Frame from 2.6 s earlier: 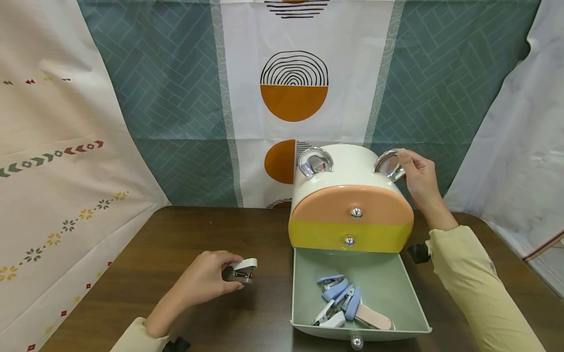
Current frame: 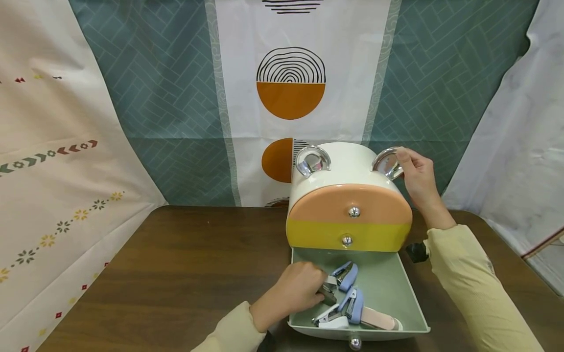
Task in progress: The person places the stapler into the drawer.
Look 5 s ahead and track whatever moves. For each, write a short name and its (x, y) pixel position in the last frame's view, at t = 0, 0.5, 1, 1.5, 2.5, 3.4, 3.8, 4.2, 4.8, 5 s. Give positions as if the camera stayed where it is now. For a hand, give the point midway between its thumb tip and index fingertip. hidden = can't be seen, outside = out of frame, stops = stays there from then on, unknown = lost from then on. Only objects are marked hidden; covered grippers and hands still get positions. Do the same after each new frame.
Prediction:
green drawer with silver knob: (356, 297) (356, 297) (356, 297) (356, 297) (357, 298) (354, 282) (349, 269) (348, 266) (347, 261) (347, 259)
left hand: (315, 294) (317, 294) (331, 295) (352, 348) outside (342, 324) (340, 297) (338, 287) (337, 275) (335, 271)

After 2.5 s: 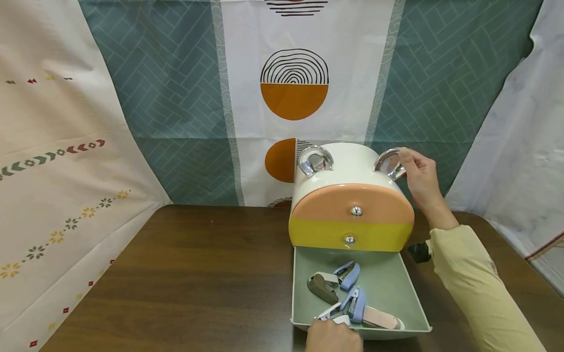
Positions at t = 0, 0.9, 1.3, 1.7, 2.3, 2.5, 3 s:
green drawer with silver knob: (359, 297) (356, 281) (352, 269) (350, 265) (349, 261) stops
left hand: outside (344, 322) (342, 296) (340, 286) (339, 274) (337, 270) (337, 266)

